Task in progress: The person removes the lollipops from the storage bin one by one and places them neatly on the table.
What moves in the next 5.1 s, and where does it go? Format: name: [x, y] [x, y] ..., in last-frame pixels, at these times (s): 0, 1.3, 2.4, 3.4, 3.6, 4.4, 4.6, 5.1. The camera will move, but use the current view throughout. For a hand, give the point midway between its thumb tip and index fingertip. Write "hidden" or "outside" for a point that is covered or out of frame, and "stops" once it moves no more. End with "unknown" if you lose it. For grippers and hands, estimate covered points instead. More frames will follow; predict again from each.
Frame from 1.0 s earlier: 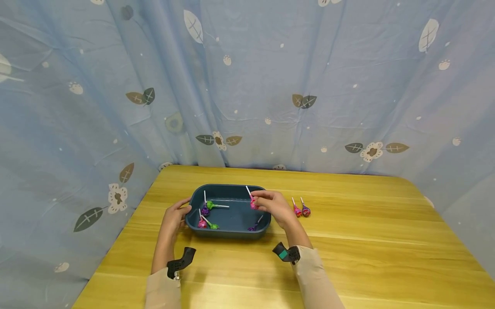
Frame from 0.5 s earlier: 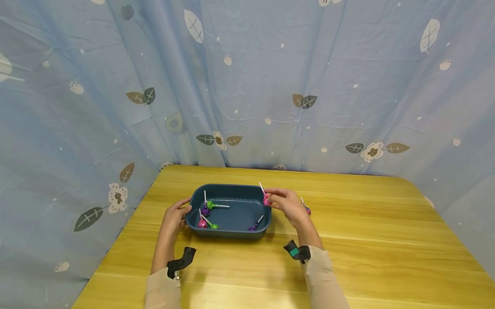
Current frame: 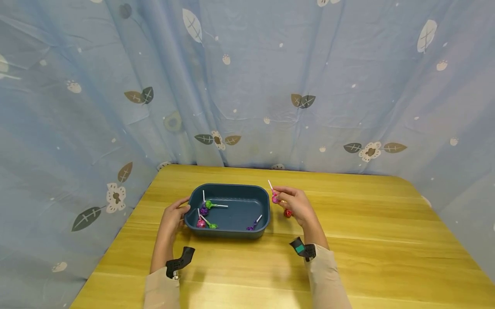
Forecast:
pink lollipop: [275, 197] [308, 199] [314, 208] stops
right hand: [273, 192] [307, 193] [313, 203] [311, 206] [311, 206] [315, 203] [313, 200] [302, 194]

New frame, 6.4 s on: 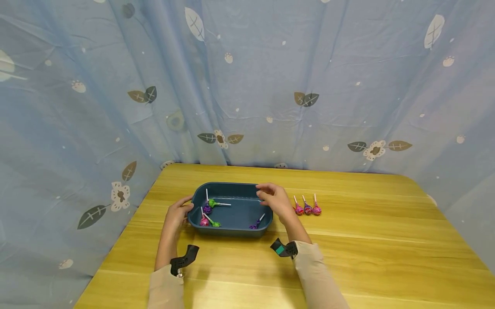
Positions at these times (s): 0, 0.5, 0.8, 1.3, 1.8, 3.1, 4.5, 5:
green lollipop: [216, 224] [216, 224] [216, 224] [216, 224] [216, 224] [215, 222] [234, 215] [242, 212]
right hand: [255, 190] [235, 199] [226, 206] [217, 211] [211, 216] [212, 219] [230, 212] [239, 208]

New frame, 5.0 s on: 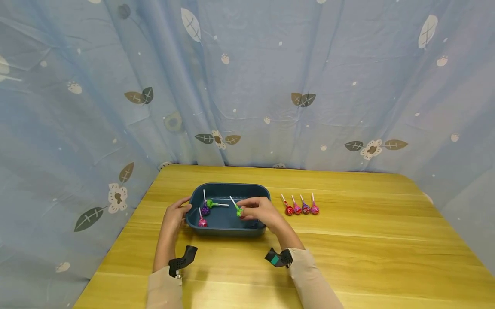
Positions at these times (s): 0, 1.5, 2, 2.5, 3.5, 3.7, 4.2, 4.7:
green lollipop: [240, 212] [273, 196] [286, 193] [294, 193] [315, 196] [318, 197] [321, 201] [323, 205]
right hand: [237, 208] [272, 193] [285, 190] [295, 189] [317, 193] [319, 194] [322, 198] [323, 204]

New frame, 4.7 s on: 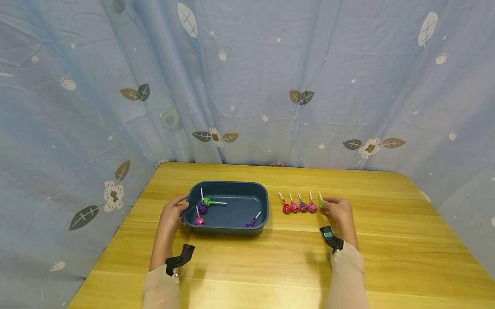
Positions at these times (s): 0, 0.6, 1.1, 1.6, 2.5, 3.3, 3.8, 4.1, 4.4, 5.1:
right hand: [321, 203] [320, 204] [322, 202] [323, 197] [298, 189] [266, 188] [243, 192] [234, 196] [220, 201] [204, 211]

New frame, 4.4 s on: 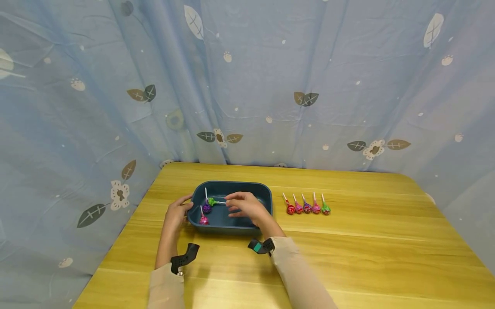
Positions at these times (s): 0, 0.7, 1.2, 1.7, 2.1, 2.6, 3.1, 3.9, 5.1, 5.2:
pink lollipop: [204, 220] [204, 220] [204, 220] [203, 219] [201, 219] [201, 217] [206, 216] [217, 215] [239, 211] [242, 210]
right hand: [224, 201] [208, 210] [201, 213] [197, 218] [197, 218] [198, 216] [202, 213] [213, 210] [236, 208] [239, 206]

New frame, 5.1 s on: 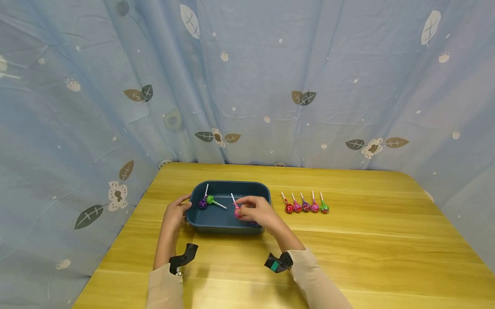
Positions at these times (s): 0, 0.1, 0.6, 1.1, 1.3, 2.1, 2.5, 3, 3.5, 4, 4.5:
pink lollipop: [237, 211] [241, 210] [253, 203] [267, 196] [270, 196] [289, 190] [302, 188] [316, 189] [325, 191] [333, 195] [335, 200]
right hand: [234, 207] [237, 206] [250, 199] [265, 192] [268, 192] [287, 186] [301, 184] [316, 185] [326, 187] [332, 191] [335, 195]

